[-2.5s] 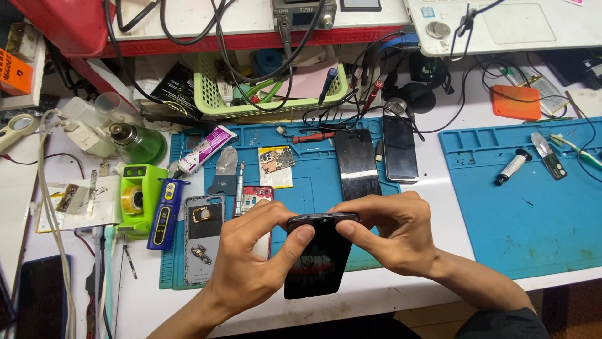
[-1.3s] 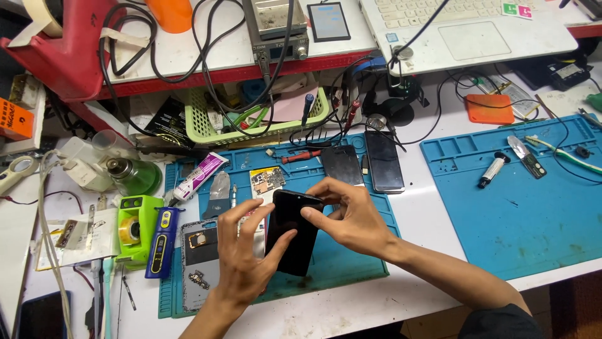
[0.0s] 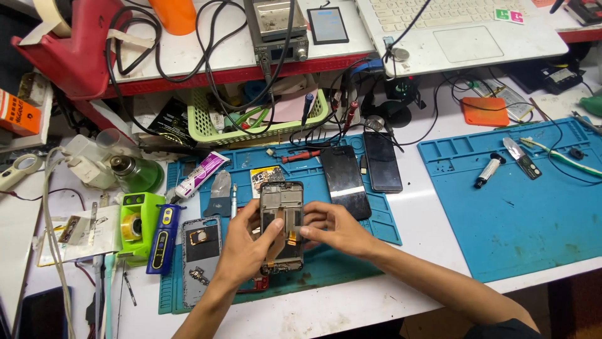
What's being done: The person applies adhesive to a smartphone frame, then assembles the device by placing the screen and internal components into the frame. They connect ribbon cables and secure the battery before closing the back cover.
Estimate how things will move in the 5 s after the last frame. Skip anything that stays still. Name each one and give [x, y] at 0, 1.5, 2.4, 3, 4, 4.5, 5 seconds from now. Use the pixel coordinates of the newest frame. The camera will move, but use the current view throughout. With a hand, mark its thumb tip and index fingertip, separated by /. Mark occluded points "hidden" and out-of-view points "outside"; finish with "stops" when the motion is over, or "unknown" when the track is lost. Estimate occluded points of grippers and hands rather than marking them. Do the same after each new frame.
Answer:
black phone screen assembly: [281, 227] [305, 235] stops
small charging port board: [198, 276] [198, 276] [198, 276] [198, 276] [268, 274] [306, 270] [304, 273]
left hand: [281, 219]/[282, 206] [288, 229]/[277, 197] [291, 234]/[288, 212] [283, 227]/[276, 232] [267, 282]/[270, 272] [301, 274]/[302, 271] [299, 285]/[299, 276]
right hand: [300, 231]/[295, 219] [316, 240]/[319, 218] [317, 232]/[324, 230] [324, 255]/[326, 255] [316, 264]/[310, 242] [316, 276]/[314, 267] [314, 275]/[319, 270]

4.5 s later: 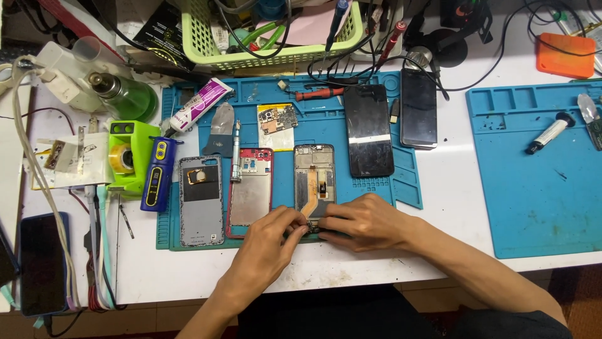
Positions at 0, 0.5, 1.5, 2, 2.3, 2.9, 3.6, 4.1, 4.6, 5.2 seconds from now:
left hand: [306, 230]/[308, 226] [302, 240]/[303, 230] [301, 235]/[303, 230] [302, 237]/[305, 229] [301, 236]/[305, 230] [301, 239]/[306, 224] [304, 237]/[309, 226] [310, 246]/[310, 226] [306, 241]/[304, 238] [308, 241]/[307, 229]

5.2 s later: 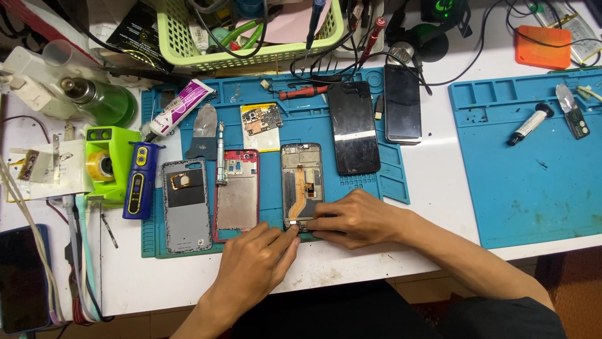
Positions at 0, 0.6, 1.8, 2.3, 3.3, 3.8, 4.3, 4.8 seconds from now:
phone motherboard: [262, 119] [262, 119] [264, 119] [283, 130] [304, 154] stops
left hand: [297, 242]/[296, 229] [268, 238]/[270, 229] [257, 135]/[248, 110] [271, 138]/[270, 123] [287, 148]/[294, 138] [279, 140]/[290, 135] [279, 139]/[288, 135] [281, 144]/[290, 137]
right hand: [316, 231]/[310, 226] [307, 234]/[307, 224] [316, 234]/[318, 236] [329, 172]/[327, 167] [312, 166]/[306, 139] [309, 167]/[305, 146] stops

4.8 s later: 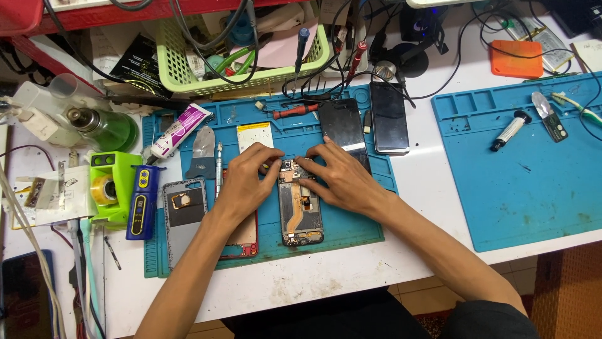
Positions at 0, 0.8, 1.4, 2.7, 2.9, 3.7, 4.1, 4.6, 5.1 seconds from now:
white battery with yellow edges: [255, 138] [255, 138] [255, 138] [255, 138] [255, 138] [255, 138] [256, 146] [264, 141] [261, 152]
silver precision screwdriver: [218, 171] [218, 171] [218, 171] [218, 171] hidden hidden hidden [199, 183] [205, 180]
left hand: [277, 162]/[285, 155] [279, 162]/[285, 156] [294, 177]/[293, 158] [284, 167]/[289, 158] [240, 149]/[254, 142] [231, 171]/[236, 168] [266, 154]/[239, 132] [266, 147]/[253, 135] [272, 157]/[271, 137]
right hand: [301, 181]/[296, 162] [316, 174]/[313, 169] [314, 188]/[313, 177] [307, 179]/[312, 172] stops

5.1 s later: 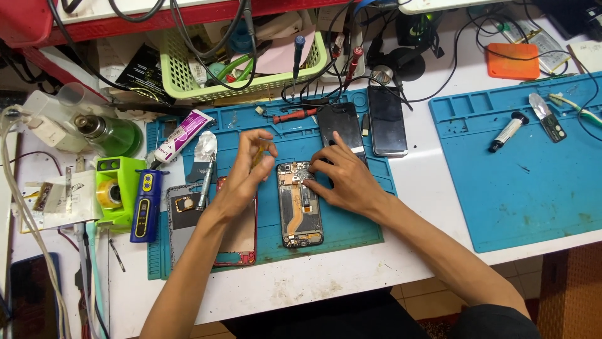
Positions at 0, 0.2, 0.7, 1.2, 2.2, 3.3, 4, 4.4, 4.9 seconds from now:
white battery with yellow edges: [260, 155] [267, 171] [299, 194] [306, 206] [300, 209] stops
left hand: [270, 159]/[269, 140] [255, 151]/[287, 142] [286, 161]/[294, 176] [303, 184]/[299, 186] [289, 193]/[294, 186] [297, 190]/[303, 188] [297, 188]/[303, 187] [295, 188]/[301, 187] [299, 190]/[308, 183]
right hand: [307, 181]/[311, 174] [306, 181]/[311, 175] [308, 181]/[313, 173] [307, 180]/[313, 172] [313, 174]/[312, 170] [315, 189]/[311, 184] [327, 183]/[312, 187] [329, 186]/[311, 187] [329, 187]/[312, 186]

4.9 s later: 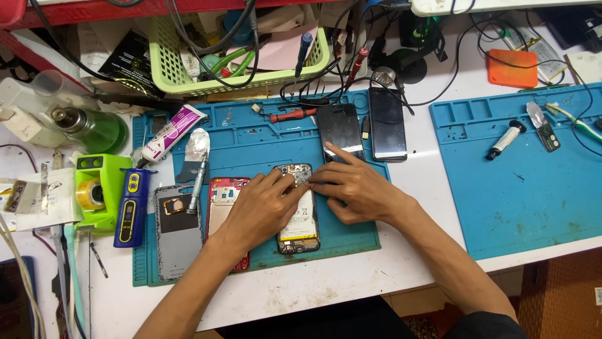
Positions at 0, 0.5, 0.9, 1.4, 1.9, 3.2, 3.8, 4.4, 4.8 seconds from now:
red phone midframe: [227, 224] [227, 224] [227, 224] [227, 224] [227, 224] [253, 222] [291, 230] [284, 230] [288, 219]
left hand: [298, 195]/[307, 188] [300, 195]/[305, 191] [299, 194]/[303, 196] [306, 193]/[306, 191] [308, 193]/[303, 194] [253, 204]/[248, 192] [308, 230]/[289, 187] [306, 222]/[280, 183] [309, 210]/[283, 174]
right hand: [329, 193]/[310, 191] [329, 192]/[318, 192] [329, 193]/[319, 191] [330, 192]/[318, 190] [328, 195]/[314, 192] [327, 188]/[310, 195] [321, 217]/[312, 199] [305, 209]/[312, 207] [319, 245]/[306, 215]

